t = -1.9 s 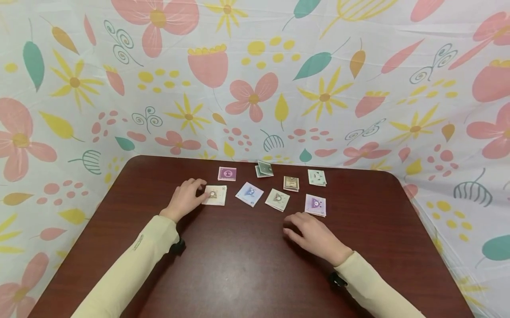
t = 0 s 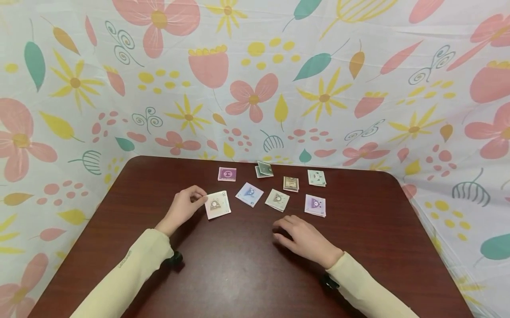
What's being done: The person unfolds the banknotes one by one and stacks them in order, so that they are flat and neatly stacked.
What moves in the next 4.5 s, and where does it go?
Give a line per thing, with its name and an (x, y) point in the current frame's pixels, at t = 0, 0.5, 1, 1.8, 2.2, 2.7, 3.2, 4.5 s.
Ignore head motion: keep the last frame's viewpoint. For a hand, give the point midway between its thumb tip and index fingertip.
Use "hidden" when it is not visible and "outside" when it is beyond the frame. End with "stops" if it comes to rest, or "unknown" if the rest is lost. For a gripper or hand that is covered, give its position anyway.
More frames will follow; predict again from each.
beige 20 banknote: (218, 205) (237, 218) (254, 229) (261, 229) stops
left hand: (214, 197) (234, 208) (253, 218) (259, 219) (260, 215) (267, 218) (264, 216) (251, 218)
right hand: (282, 232) (277, 228) (273, 219) (277, 219) (278, 219) (276, 220) (276, 220) (293, 221)

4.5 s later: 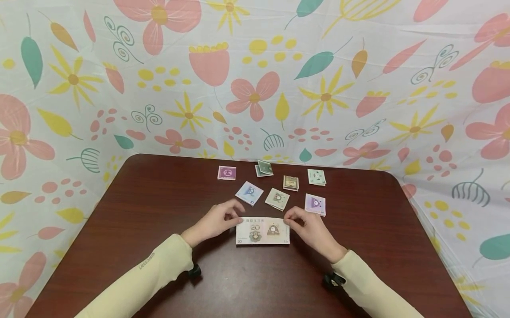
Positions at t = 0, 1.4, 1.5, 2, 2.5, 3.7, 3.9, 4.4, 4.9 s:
blue 10 banknote: (250, 193) (250, 193) (250, 193) (250, 193) (252, 194) (247, 198) (247, 199) (245, 204) (247, 203)
left hand: (251, 218) (249, 234) (249, 233) (253, 207) (259, 192) (253, 191) (253, 192) (247, 196) (247, 198)
right hand: (293, 221) (291, 235) stops

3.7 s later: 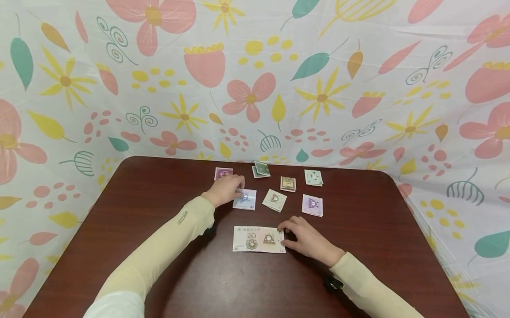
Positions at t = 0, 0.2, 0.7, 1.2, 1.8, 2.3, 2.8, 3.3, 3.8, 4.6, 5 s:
blue 10 banknote: (245, 200) (244, 201) (242, 206) (244, 205) (251, 215) (257, 226) (259, 228) stops
left hand: (251, 192) (250, 193) (244, 198) (244, 200) (248, 215) (253, 228) (255, 231) (257, 230) (261, 210) (252, 214) (247, 218)
right hand: (289, 237) (289, 236) (289, 237) (289, 237) (286, 226) (278, 217) (277, 222) (278, 222) (279, 225) (291, 220) (292, 224)

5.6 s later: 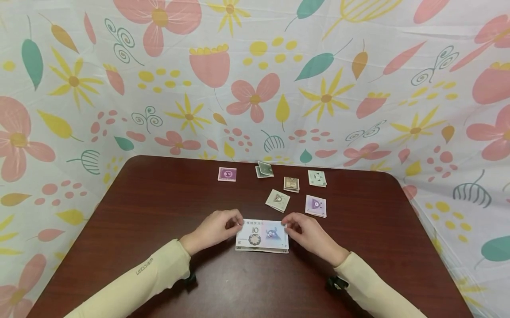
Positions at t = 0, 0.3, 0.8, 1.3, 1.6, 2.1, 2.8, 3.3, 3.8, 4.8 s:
light purple 5 banknote: (316, 206) (316, 206) (316, 206) (316, 206) (316, 206) (316, 206) (315, 207) (316, 210) (316, 213) (296, 225)
right hand: (292, 228) (292, 231) (291, 232) (290, 233) (293, 231) (330, 204) (331, 206) (330, 206) (332, 205) (304, 213)

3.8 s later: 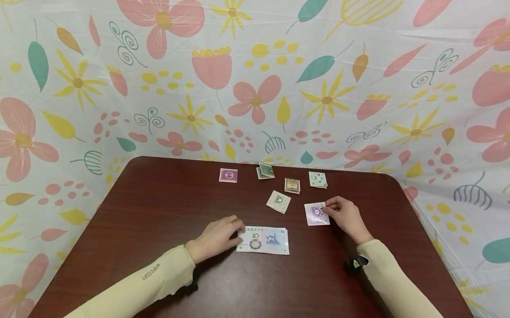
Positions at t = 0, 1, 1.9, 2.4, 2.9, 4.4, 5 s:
light purple 5 banknote: (317, 214) (297, 226) (271, 238) (266, 237) (260, 230) (263, 229) (259, 226)
left hand: (251, 237) (253, 237) (266, 237) (263, 238) (256, 232) (260, 219) (251, 217)
right hand: (333, 206) (305, 214) (276, 227) (273, 227) (280, 222) (281, 223) (287, 220)

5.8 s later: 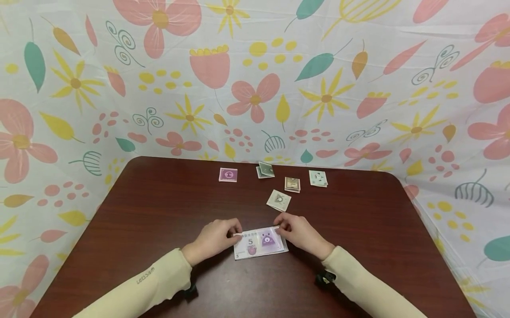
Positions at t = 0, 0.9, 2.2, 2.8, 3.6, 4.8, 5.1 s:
pale mint green banknote: (318, 178) (318, 178) (318, 178) (318, 178) (317, 178) (323, 182) (324, 188)
right hand: (285, 227) (289, 228) (294, 221) (334, 183) (329, 183) (340, 180) (343, 185)

